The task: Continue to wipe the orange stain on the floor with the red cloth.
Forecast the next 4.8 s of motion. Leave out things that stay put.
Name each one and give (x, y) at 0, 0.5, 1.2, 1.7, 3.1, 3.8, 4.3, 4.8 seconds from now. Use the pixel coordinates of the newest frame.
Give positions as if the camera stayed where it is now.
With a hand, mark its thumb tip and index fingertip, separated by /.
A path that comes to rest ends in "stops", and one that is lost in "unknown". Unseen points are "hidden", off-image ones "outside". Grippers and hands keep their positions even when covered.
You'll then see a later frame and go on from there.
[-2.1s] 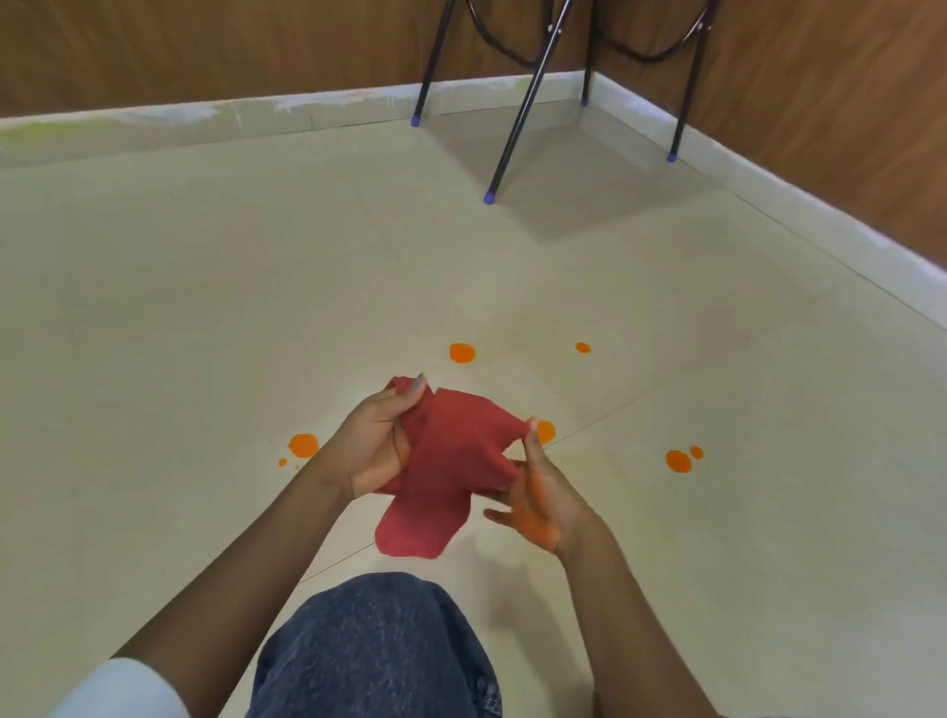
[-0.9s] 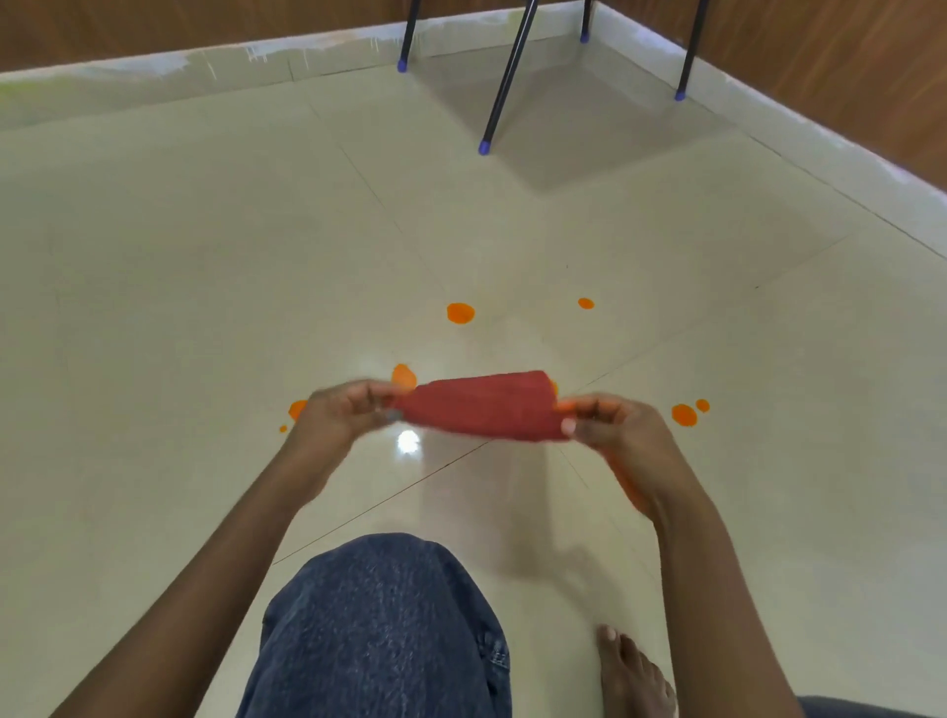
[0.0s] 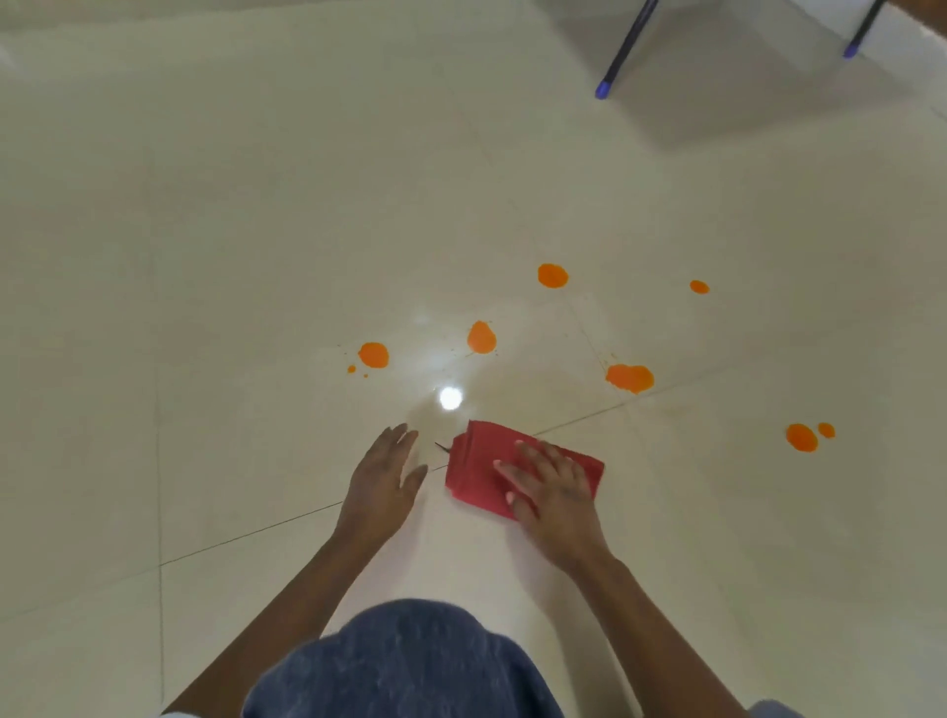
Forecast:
red cloth: (518, 471) (408, 439) (419, 416) (418, 416) (321, 311) (230, 356) (194, 304) (327, 260)
left hand: (422, 460)/(412, 425) (344, 522)/(283, 445) (343, 515)/(288, 441) (337, 505)/(290, 438) (312, 397)/(234, 351) (226, 407)/(142, 390) (243, 409)/(136, 368) (312, 364)/(237, 318)
right hand: (509, 490)/(496, 458) (364, 458)/(348, 428) (368, 417)/(365, 375) (372, 421)/(367, 377) (283, 323)/(262, 300) (181, 379)/(155, 361) (149, 312)/(125, 299) (292, 261)/(282, 239)

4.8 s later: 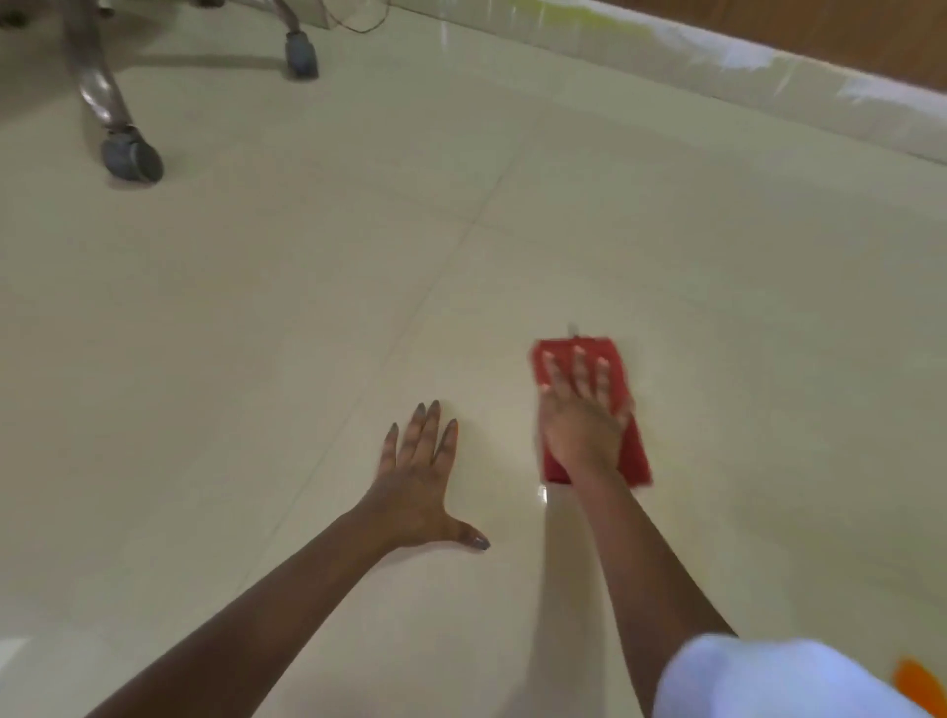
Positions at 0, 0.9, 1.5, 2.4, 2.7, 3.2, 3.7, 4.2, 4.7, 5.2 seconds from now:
red cloth: (589, 412) (760, 648) outside outside outside outside outside outside outside outside
left hand: (491, 547)/(454, 417) outside/(589, 542) outside/(605, 617) outside/(611, 684) outside/(661, 654) outside outside/(815, 706) outside/(846, 706) outside/(848, 683) outside/(814, 617)
right hand: (551, 388)/(558, 352) (710, 590)/(735, 544) (645, 676)/(652, 610) outside/(677, 685) outside outside outside outside outside outside/(869, 711)

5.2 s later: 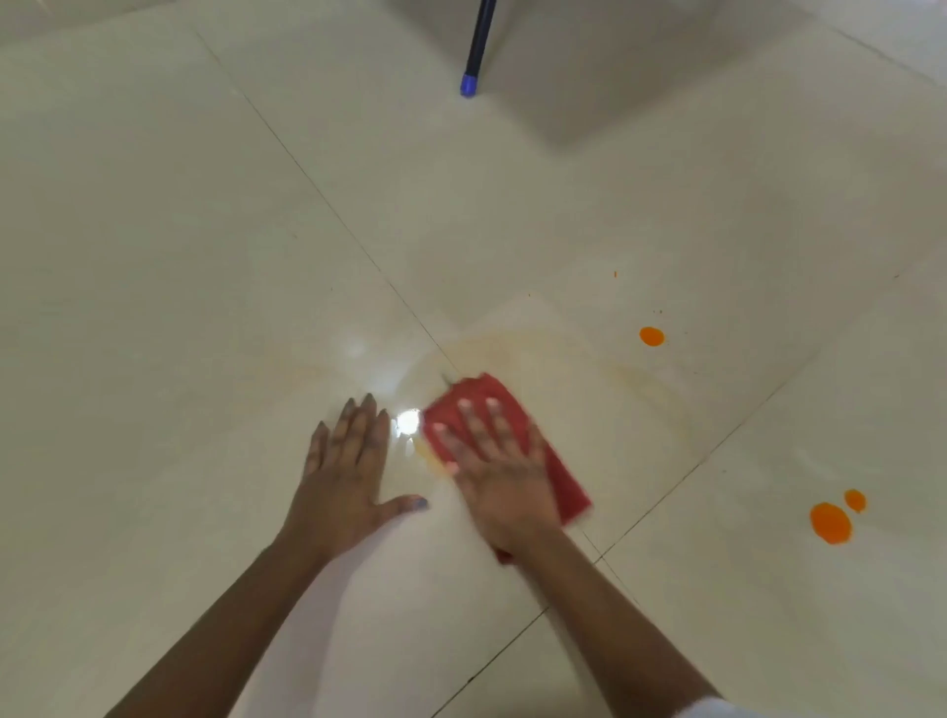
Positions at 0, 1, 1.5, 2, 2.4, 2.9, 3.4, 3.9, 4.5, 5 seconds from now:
red cloth: (505, 466) (548, 505) (570, 499) (472, 509) (461, 509) (326, 381) (291, 360) (256, 347) (176, 375) (165, 313)
left hand: (425, 498)/(378, 408) (392, 550)/(337, 443) (408, 587)/(359, 462) (373, 552)/(318, 448) (301, 512)/(255, 425) (280, 443)/(220, 368) (238, 422)/(174, 355) (188, 433)/(123, 372) (125, 450)/outside (129, 447)/outside
right hand: (453, 466)/(441, 422) (499, 492)/(480, 461) (520, 481)/(502, 443) (413, 500)/(397, 460) (406, 513)/(406, 483) (275, 380)/(263, 349) (238, 368)/(219, 344) (202, 358)/(176, 338) (124, 391)/(98, 389) (115, 319)/(91, 306)

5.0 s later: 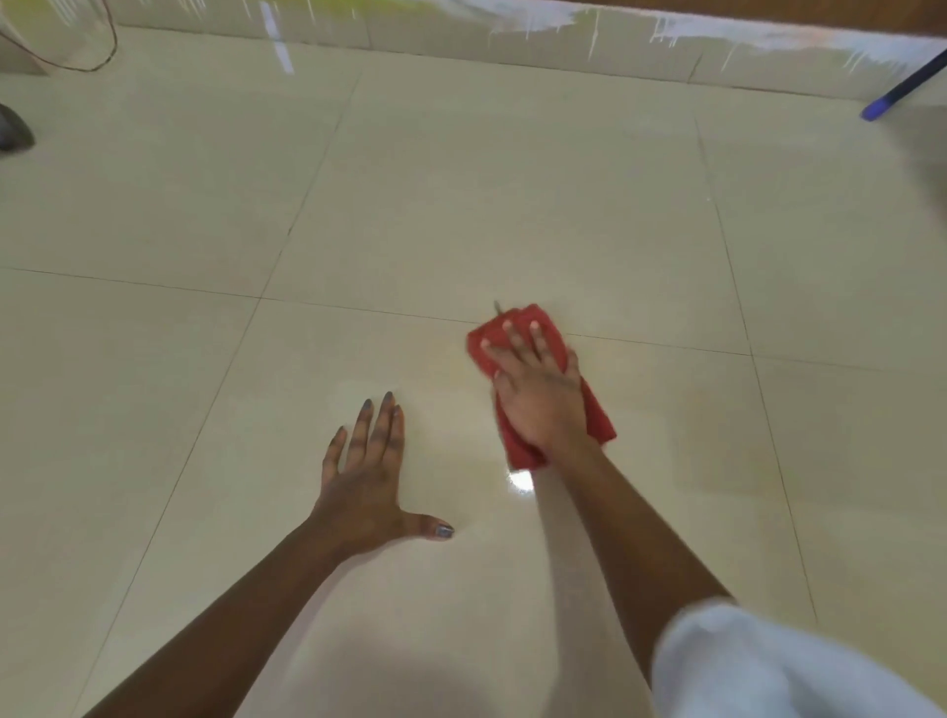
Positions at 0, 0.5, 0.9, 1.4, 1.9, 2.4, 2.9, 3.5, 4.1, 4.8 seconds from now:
red cloth: (539, 388) (670, 417) (724, 465) (852, 612) outside outside outside outside outside outside
left hand: (457, 530)/(390, 400) (458, 531)/(396, 400) (675, 571)/(620, 428) (682, 571)/(629, 433) outside/(778, 697) outside/(789, 704) outside outside outside outside
right hand: (501, 368)/(486, 339) (635, 389)/(632, 353) (679, 431)/(672, 391) (810, 557)/(826, 511) outside outside outside outside outside outside

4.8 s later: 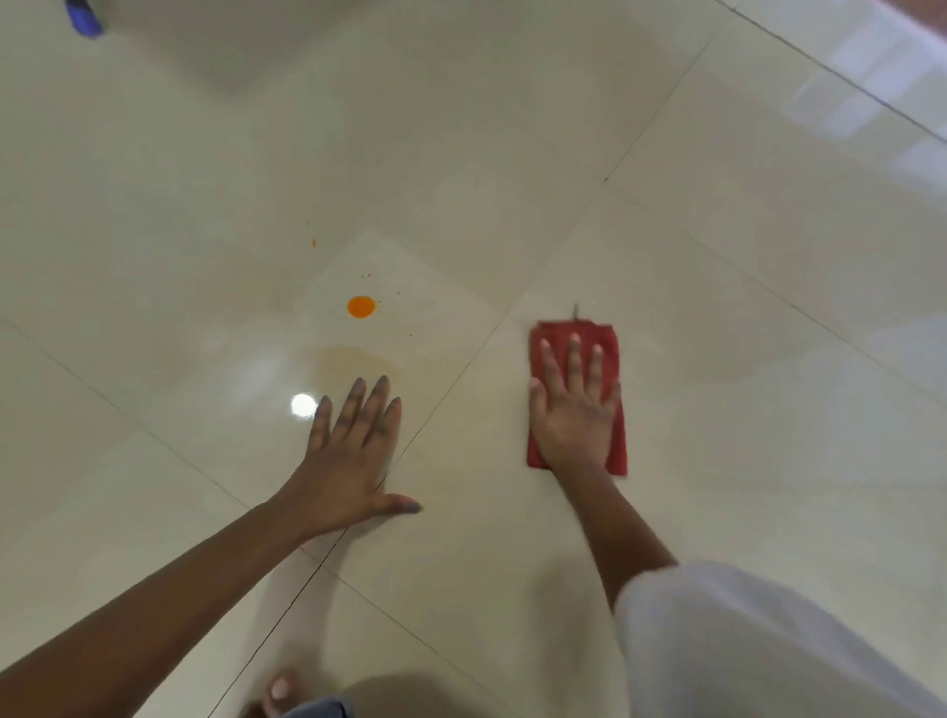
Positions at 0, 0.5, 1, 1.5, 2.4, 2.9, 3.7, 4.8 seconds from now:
red cloth: (577, 397) (618, 389) (623, 349) (549, 368) (369, 341) (331, 341) (371, 210) (295, 413)
left hand: (425, 500)/(400, 394) (470, 484)/(438, 382) (497, 478)/(469, 380) (461, 460)/(432, 358) (299, 400)/(239, 323) (262, 408)/(211, 324) (215, 321)/(152, 245) (238, 470)/(177, 384)
right hand: (533, 383)/(545, 343) (579, 373)/(592, 334) (589, 332)/(598, 294) (512, 360)/(512, 319) (320, 329)/(314, 297) (282, 341)/(269, 310) (325, 200)/(319, 169) (244, 430)/(224, 389)

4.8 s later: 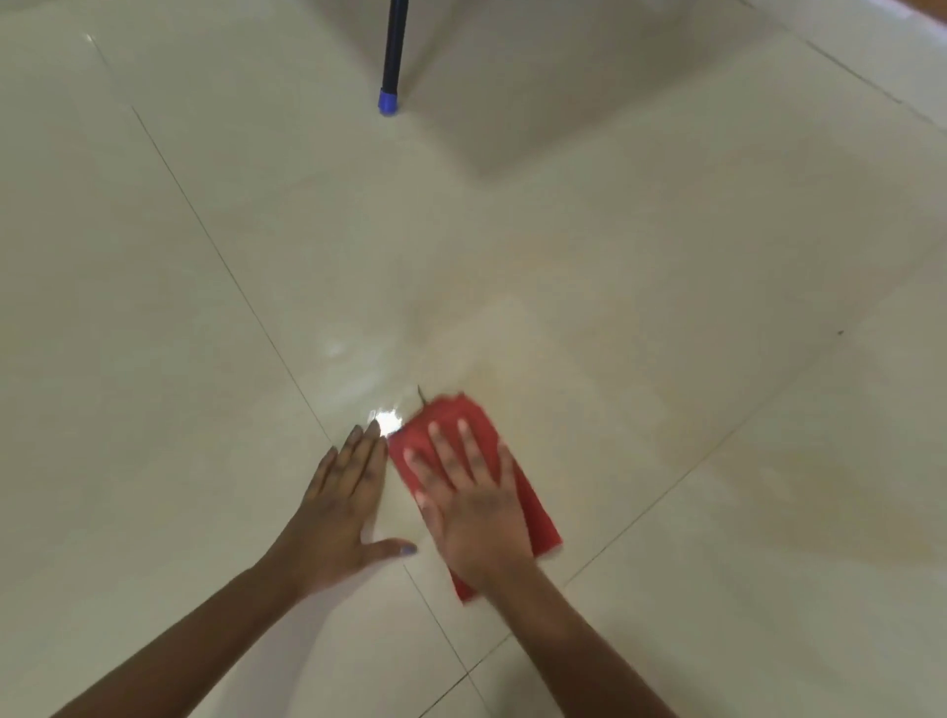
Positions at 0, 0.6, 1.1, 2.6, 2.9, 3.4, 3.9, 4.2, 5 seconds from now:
red cloth: (473, 494) (616, 572) (667, 592) (640, 321) (619, 287) (565, 232) (477, 230) (354, 261) (407, 364)
left hand: (422, 544)/(383, 433) (458, 625)/(422, 499) (521, 675)/(504, 535) (528, 367)/(515, 297) (461, 331)/(434, 267) (428, 307)/(396, 243) (356, 311)/(303, 251) (344, 312)/(285, 253) (335, 400)/(280, 322)
right hand: (425, 496)/(416, 448) (563, 558)/(556, 508) (615, 567)/(617, 515) (601, 299)/(607, 267) (582, 273)/(581, 246) (531, 222)/(526, 195) (442, 221)/(430, 192) (310, 258)/(290, 231) (366, 375)/(348, 345)

